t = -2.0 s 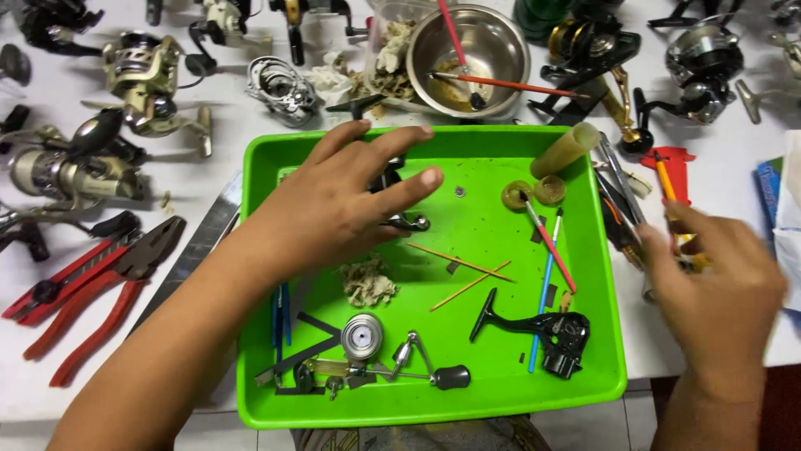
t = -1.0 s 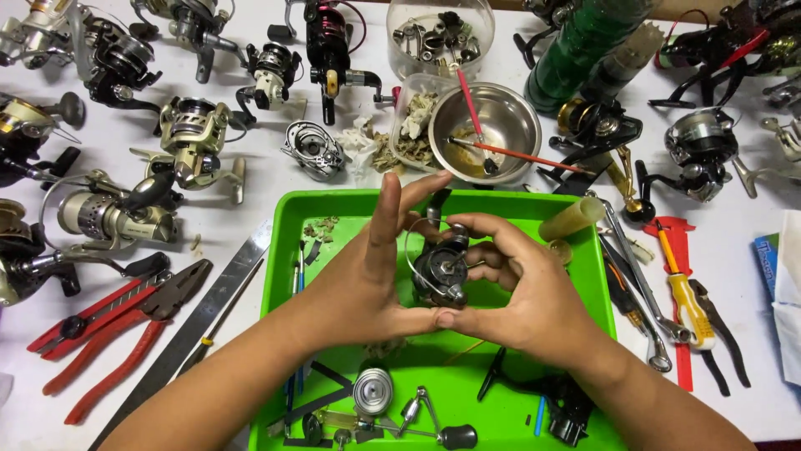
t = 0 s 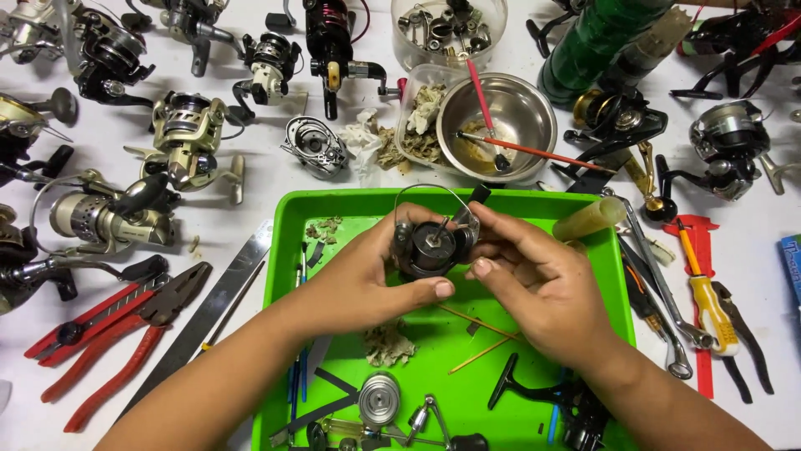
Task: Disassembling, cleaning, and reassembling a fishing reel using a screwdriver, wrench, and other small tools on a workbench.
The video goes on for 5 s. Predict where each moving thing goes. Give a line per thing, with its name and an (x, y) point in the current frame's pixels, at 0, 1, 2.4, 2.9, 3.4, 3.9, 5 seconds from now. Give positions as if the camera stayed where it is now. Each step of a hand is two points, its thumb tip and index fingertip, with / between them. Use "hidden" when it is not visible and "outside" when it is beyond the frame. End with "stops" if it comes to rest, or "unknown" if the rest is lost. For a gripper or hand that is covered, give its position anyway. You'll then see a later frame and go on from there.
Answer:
black fishing reel body: (432, 238) (393, 215) (385, 232) (396, 239) (396, 233) (376, 225) (393, 230)
black reel rotor with wire bail: (433, 246) (395, 231) (389, 252) (403, 263) (401, 259) (372, 255) (392, 261)
silver ring wrench: (652, 313) (652, 313) (652, 313) (652, 313) (652, 313) (652, 313) (668, 291)
small silver hex nut: (433, 241) (396, 229) (389, 252) (404, 263) (386, 259) (371, 256) (392, 261)
left hand: (447, 287)/(446, 232) (427, 265)/(422, 195) (430, 267)/(408, 217) (416, 280)/(420, 226) (427, 285)/(425, 222) (407, 271)/(406, 208) (421, 279)/(423, 224)
right hand: (474, 271)/(473, 209) (453, 293)/(448, 283) (465, 290)/(447, 288) (508, 321)/(488, 315) outside outside (674, 267)/(664, 270)

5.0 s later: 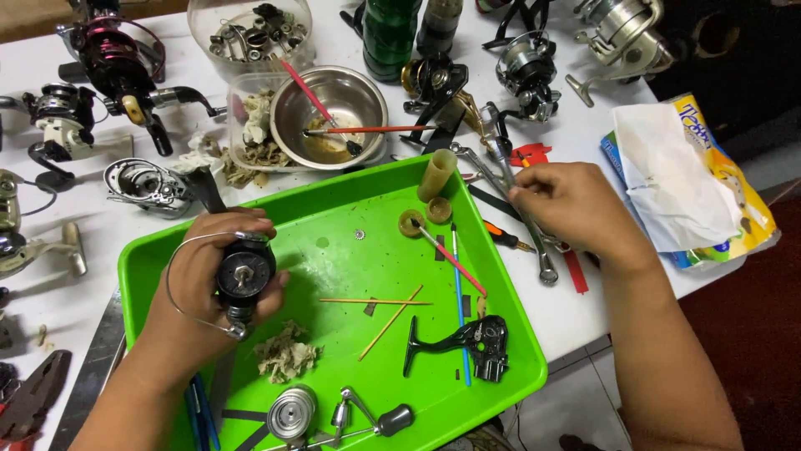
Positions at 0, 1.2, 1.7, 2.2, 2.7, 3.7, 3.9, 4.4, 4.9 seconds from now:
black fishing reel body: (234, 244) (233, 253) (238, 267) (242, 275) (242, 278) (234, 276) (238, 276) (229, 280) (257, 289)
black reel rotor with wire bail: (244, 274) (257, 276) (259, 289) (254, 301) (256, 303) (254, 300) (259, 300) (254, 306) (280, 321)
silver ring wrench: (522, 215) (367, 296) (353, 285) (350, 283) (351, 288) (354, 286) (356, 288) (355, 289) (373, 295)
left hand: (287, 282)/(262, 228) (297, 288)/(264, 229) (294, 301)/(272, 243) (279, 311)/(277, 259) (288, 305)/(276, 260) (283, 294)/(272, 258) (285, 291)/(272, 259) (279, 295)/(268, 262) (310, 320)/(297, 287)
right hand: (515, 194)/(511, 199) (394, 316)/(351, 290) (370, 301)/(328, 281) (367, 292)/(320, 274) (359, 296)/(320, 283) (360, 296)/(320, 283) (359, 296)/(322, 285) (359, 298)/(320, 286) (382, 299)/(341, 292)

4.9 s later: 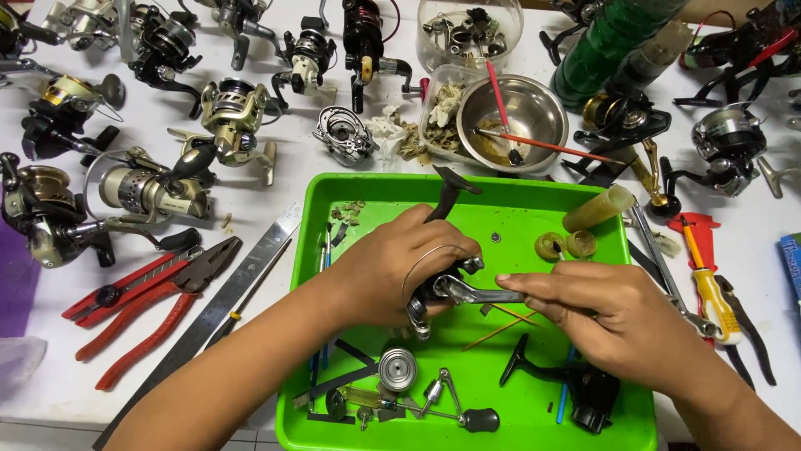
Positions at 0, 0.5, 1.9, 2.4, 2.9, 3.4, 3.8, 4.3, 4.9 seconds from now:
black fishing reel body: (428, 251) (422, 245) (412, 221) (399, 220) (429, 258) (412, 200) (416, 207) (421, 225) (422, 232)
black reel rotor with wire bail: (438, 286) (436, 274) (435, 250) (428, 246) (440, 287) (430, 219) (437, 227) (452, 237) (454, 245)
silver ring wrench: (523, 297) (521, 294) (516, 286) (498, 290) (540, 292) (790, 252) (692, 295) (678, 267) (665, 293)
small silver hex nut: hidden hidden hidden hidden hidden (430, 218) (440, 228) (457, 237) hidden
left hand: (459, 295)/(468, 263) (450, 279)/(470, 242) (472, 272)/(456, 206) (468, 251)/(440, 193) (451, 307)/(475, 252) (448, 258)/(447, 175) (441, 269)/(459, 184) (436, 278)/(463, 183) (445, 276)/(466, 187)
right hand: (537, 304)/(501, 283) (525, 304)/(495, 281) (523, 299)/(501, 270) (504, 302)/(482, 267) (553, 295)/(528, 281) (784, 276)/(786, 246) (690, 299)/(691, 274) (664, 257)/(672, 242) (465, 247)/(474, 237)

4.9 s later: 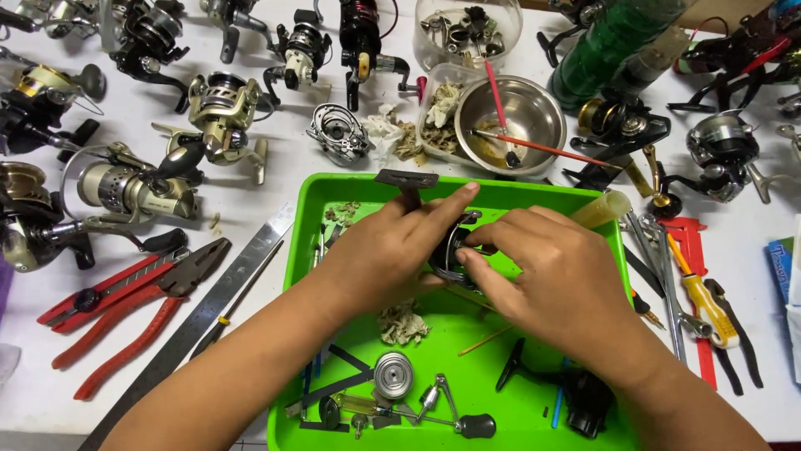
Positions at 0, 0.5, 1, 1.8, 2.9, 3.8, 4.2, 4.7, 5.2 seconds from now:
black fishing reel body: (419, 236) (422, 236) (422, 236) (420, 233) (420, 235) (418, 234) (413, 224) (390, 176) (374, 166)
black reel rotor with wire bail: (452, 249) (453, 249) (454, 250) (453, 249) (453, 249) (452, 247) (448, 237) (413, 188) (397, 174)
small silver hex nut: hidden hidden (465, 246) hidden hidden (478, 249) (527, 244) hidden hidden
left hand: (441, 280)/(466, 190) (443, 282)/(469, 191) (442, 282)/(468, 190) (441, 280)/(467, 188) (445, 279)/(467, 187) (439, 271)/(472, 190) (437, 275)/(459, 173) (450, 228)/(399, 123) (442, 209)/(343, 103)
right hand: (465, 252)/(474, 243) (466, 255)/(468, 247) (480, 259)/(467, 245) (479, 260)/(463, 251) (478, 258)/(468, 240) (484, 251)/(491, 244) (527, 249)/(526, 239) (456, 316)/(475, 313) (474, 277)/(493, 275)

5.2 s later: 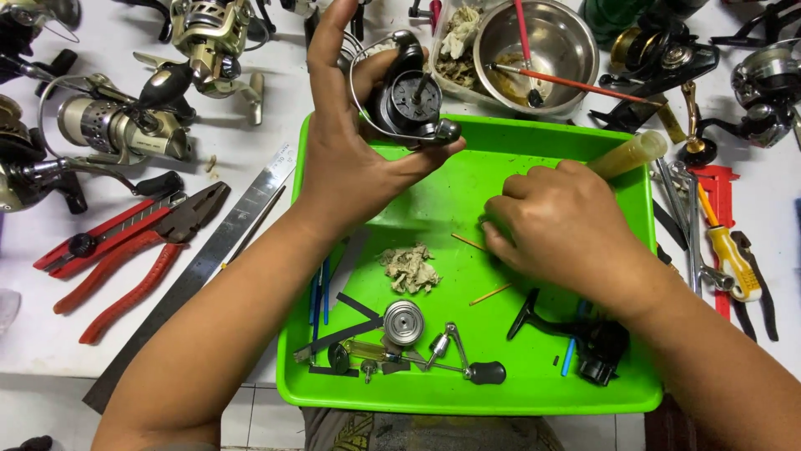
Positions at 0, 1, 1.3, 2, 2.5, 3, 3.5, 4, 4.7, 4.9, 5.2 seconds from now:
black fishing reel body: (386, 90) (375, 81) (380, 79) (381, 85) (395, 98) (427, 159) (436, 167) (439, 163) (442, 173) stops
black reel rotor with wire bail: (412, 100) (397, 87) (403, 89) (404, 95) (423, 112) (458, 166) (484, 163) (563, 114) (575, 113) stops
crumpled dirty tissue: (409, 268) (470, 322) (482, 340) stops
thin wooden stick: (471, 243) (471, 243) (471, 243) (471, 243) (475, 294) (479, 305) stops
left hand: (461, 143)/(350, 8) (454, 129)/outside (456, 130)/outside (455, 139)/outside (466, 167)/(384, 11) (462, 224)/(465, 74) (445, 204)/(472, 79) (450, 200)/(455, 58) (451, 208)/(474, 101) stops
right hand: (489, 223)/(511, 221) (485, 334)/(459, 315) (517, 252)/(504, 236) (490, 218)/(495, 207) (493, 287)/(499, 289) (452, 244)/(483, 74) (467, 216)/(510, 91) (646, 69)/(572, 53) (647, 61)/(552, 61) (646, 61)/(550, 62) (644, 61)/(545, 64)

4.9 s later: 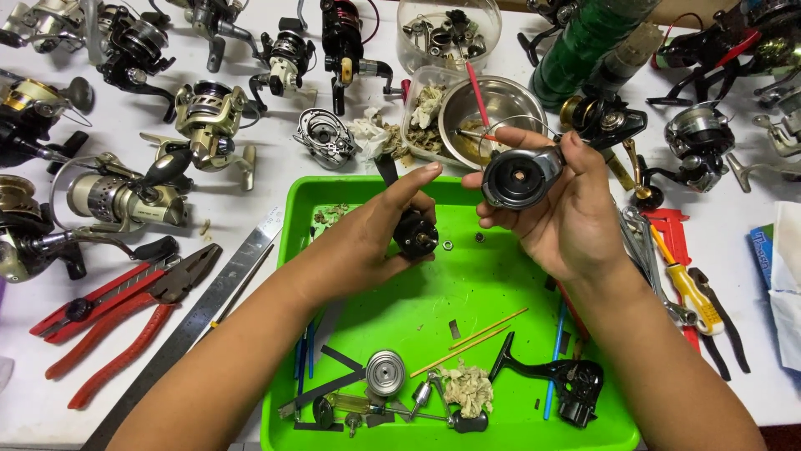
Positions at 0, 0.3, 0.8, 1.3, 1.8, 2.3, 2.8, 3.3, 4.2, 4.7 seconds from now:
black fishing reel body: (413, 231) (414, 231) (409, 237) (351, 239) (364, 236) (338, 174) stops
black reel rotor with wire bail: (518, 178) (519, 179) (521, 181) (519, 185) (515, 186) (515, 185) (493, 196) (465, 192) (454, 189) (453, 188)
left hand: (423, 260)/(433, 171) (423, 259)/(433, 169) (415, 269)/(427, 172) (336, 240)/(393, 188) (364, 272)/(392, 201) (407, 237)/(420, 151) (497, 243)/(521, 148) (469, 247)/(482, 162) (462, 237)/(466, 162) (466, 232)/(468, 159)
right hand: (567, 138)/(496, 137) (565, 137)/(491, 139) (564, 137)/(488, 143) (564, 141)/(488, 142) (560, 144)/(484, 148) (554, 145)/(485, 143) (518, 164)/(476, 167) (502, 175)/(508, 130) (487, 183)/(479, 171) (484, 191)/(477, 168)

